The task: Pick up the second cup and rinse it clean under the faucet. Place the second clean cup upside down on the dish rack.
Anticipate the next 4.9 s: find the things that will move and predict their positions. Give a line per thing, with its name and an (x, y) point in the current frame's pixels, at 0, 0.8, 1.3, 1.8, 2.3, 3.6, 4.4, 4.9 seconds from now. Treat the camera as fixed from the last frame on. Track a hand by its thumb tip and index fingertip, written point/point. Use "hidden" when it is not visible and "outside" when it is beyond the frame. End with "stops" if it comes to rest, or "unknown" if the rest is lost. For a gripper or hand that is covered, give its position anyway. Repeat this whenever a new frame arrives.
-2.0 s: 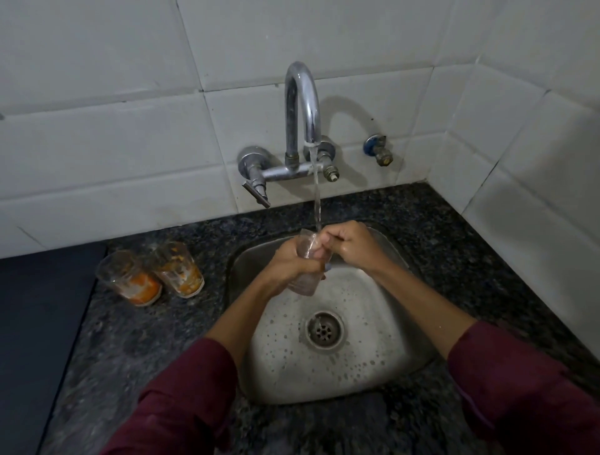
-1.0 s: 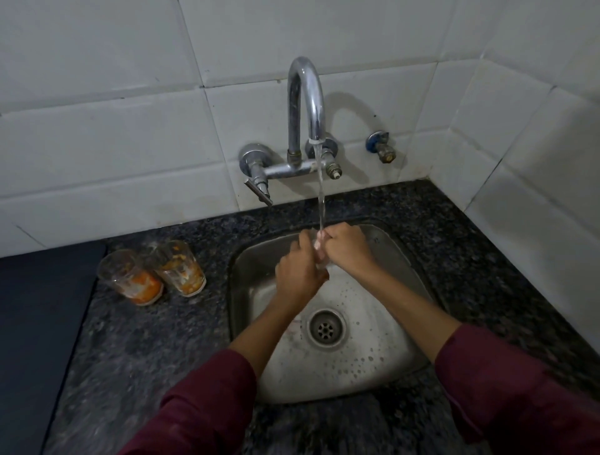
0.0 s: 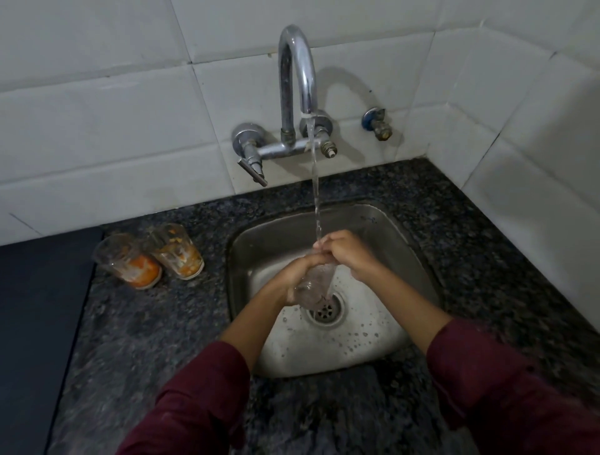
clear patterned glass cup: (315, 280) (323, 241) (310, 235) (312, 229) (315, 236) (266, 276) (276, 255) outside
left hand: (334, 261)/(336, 266) (303, 214)/(323, 224) (285, 212)/(298, 221) (288, 202)/(302, 214) (309, 213)/(325, 223) (270, 248)/(278, 259) (242, 277)/(248, 276) outside
right hand: (322, 248)/(313, 250) (315, 268)/(331, 214) (305, 268)/(308, 213) (307, 265)/(314, 208) (316, 224)/(313, 217) (282, 276)/(272, 251) (259, 261)/(273, 233) outside

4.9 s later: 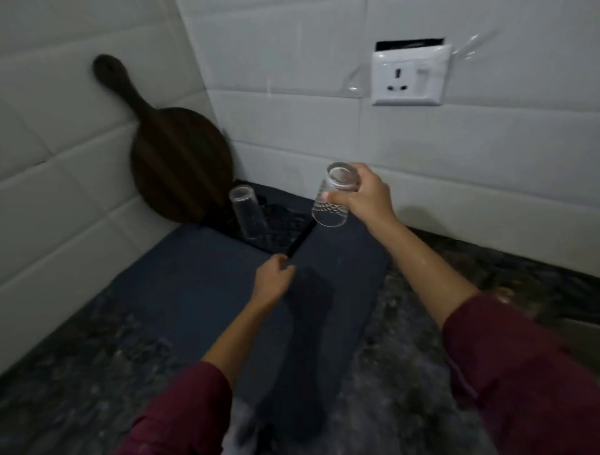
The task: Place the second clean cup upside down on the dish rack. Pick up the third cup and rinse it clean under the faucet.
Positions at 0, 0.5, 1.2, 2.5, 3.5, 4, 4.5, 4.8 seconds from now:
clear patterned glass cup: (336, 194) (266, 189) (270, 201) (270, 201) hidden hidden hidden hidden
clear glass cup with brownish residue: hidden hidden hidden (509, 305) outside outside outside outside
left hand: (292, 267)/(287, 260) (250, 265)/(230, 255) (255, 263)/(244, 252) (534, 331)/(511, 297) outside outside outside outside
right hand: (319, 197)/(337, 171) (257, 194)/(265, 172) (284, 205)/(291, 185) outside outside outside outside outside

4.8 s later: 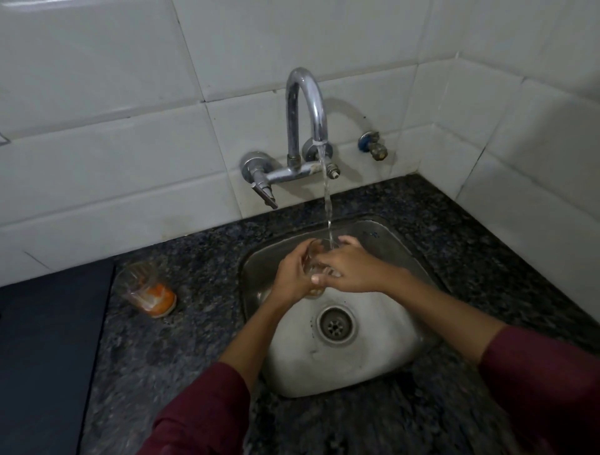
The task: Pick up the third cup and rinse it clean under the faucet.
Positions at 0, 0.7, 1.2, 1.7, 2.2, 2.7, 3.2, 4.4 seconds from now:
clear glass cup with brownish residue: (317, 269) (303, 248) (304, 250) (314, 251) (310, 256) (307, 258) (311, 279) (321, 287)
left hand: (334, 276)/(320, 245) (294, 227)/(304, 233) (298, 228)/(307, 230) (305, 233)/(311, 232) (299, 237)/(305, 242) (298, 239)/(301, 244) (307, 267)/(316, 275) (337, 292)/(338, 279)
right hand: (312, 276)/(316, 272) (307, 261)/(291, 250) (321, 273)/(294, 260) (327, 279)/(304, 267) (319, 278)/(292, 269) (324, 290)/(287, 277) (328, 285)/(315, 279) (328, 257)/(325, 271)

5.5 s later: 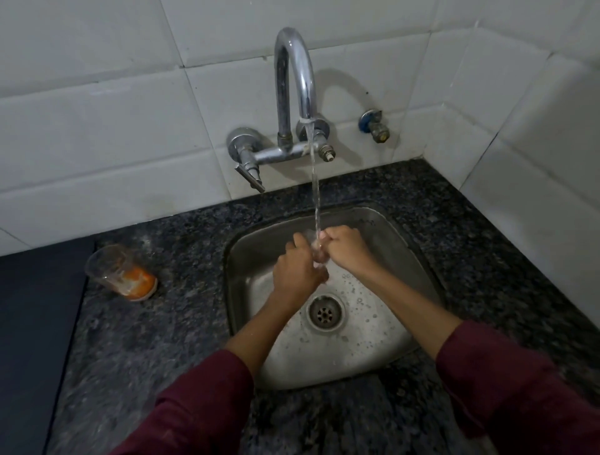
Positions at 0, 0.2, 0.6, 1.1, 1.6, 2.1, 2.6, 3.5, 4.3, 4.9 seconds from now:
clear glass cup with brownish residue: (316, 255) (306, 266) (313, 265) (304, 265) (315, 290) (314, 283) (306, 252) (314, 242) (325, 266) (314, 255)
left hand: (327, 271)/(304, 245) (333, 268)/(322, 250) (329, 273)/(310, 247) (326, 270)/(322, 253) (342, 276)/(330, 264) (296, 251)/(314, 265) (288, 214)/(293, 238) (286, 221)/(299, 230) (334, 287)/(330, 244) (316, 275)/(314, 233)
right hand: (321, 240)/(314, 249) (320, 235)/(315, 249) (321, 242)/(314, 256) (315, 232)/(311, 247) (316, 258)/(313, 259) (316, 250)/(323, 247) (294, 288)/(305, 218) (303, 257)/(308, 226) (331, 291)/(322, 250) (301, 280)/(316, 242)

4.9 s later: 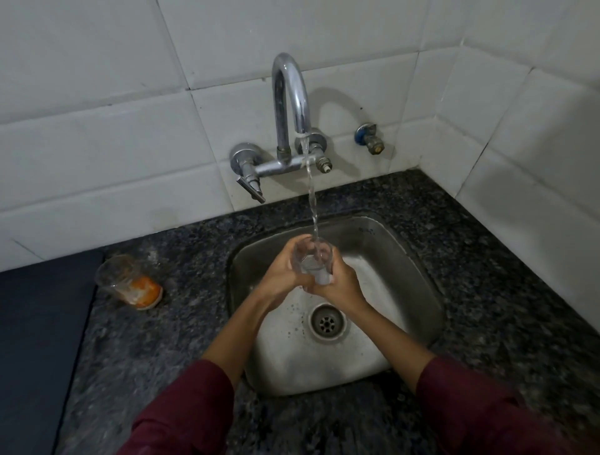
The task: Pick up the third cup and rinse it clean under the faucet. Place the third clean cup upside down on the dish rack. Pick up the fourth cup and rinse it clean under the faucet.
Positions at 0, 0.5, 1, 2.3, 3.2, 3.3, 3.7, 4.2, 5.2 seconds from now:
clear glass cup with brownish residue: (313, 262) (316, 262) (347, 284) (290, 281) outside outside outside outside outside
left hand: (315, 282)/(313, 241) (275, 219)/(257, 205) (259, 194)/(246, 182) (311, 309)/(291, 271) outside outside outside outside (48, 334)/(34, 313)
right hand: (301, 287)/(315, 250) (307, 289)/(318, 243) (352, 301)/(341, 265) (277, 292)/(286, 253) outside outside outside outside (34, 316)/outside

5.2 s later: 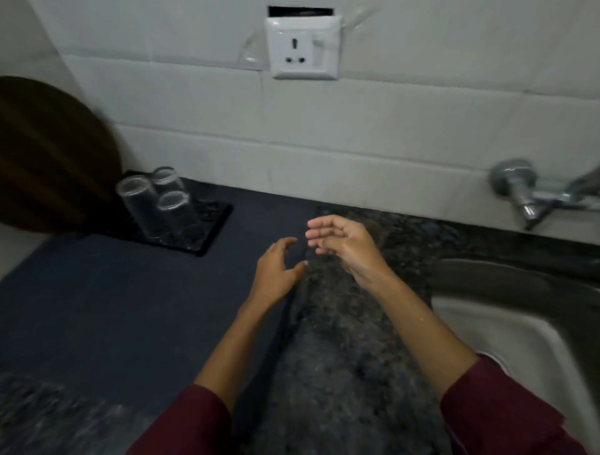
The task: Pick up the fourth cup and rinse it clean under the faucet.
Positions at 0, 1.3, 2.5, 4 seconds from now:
clear glass cup with orange residue: (372, 236) (494, 298) (559, 295) (559, 307)
metal faucet lever handle: (538, 216) (532, 203) (521, 213) (521, 213)
left hand: (306, 261)/(294, 238) (518, 317)/(485, 277) (527, 268)/(537, 276) (550, 281)/(541, 287)
right hand: (321, 245)/(309, 229) (551, 213)/(545, 187) (567, 323)/(543, 307) (588, 343)/(570, 335)

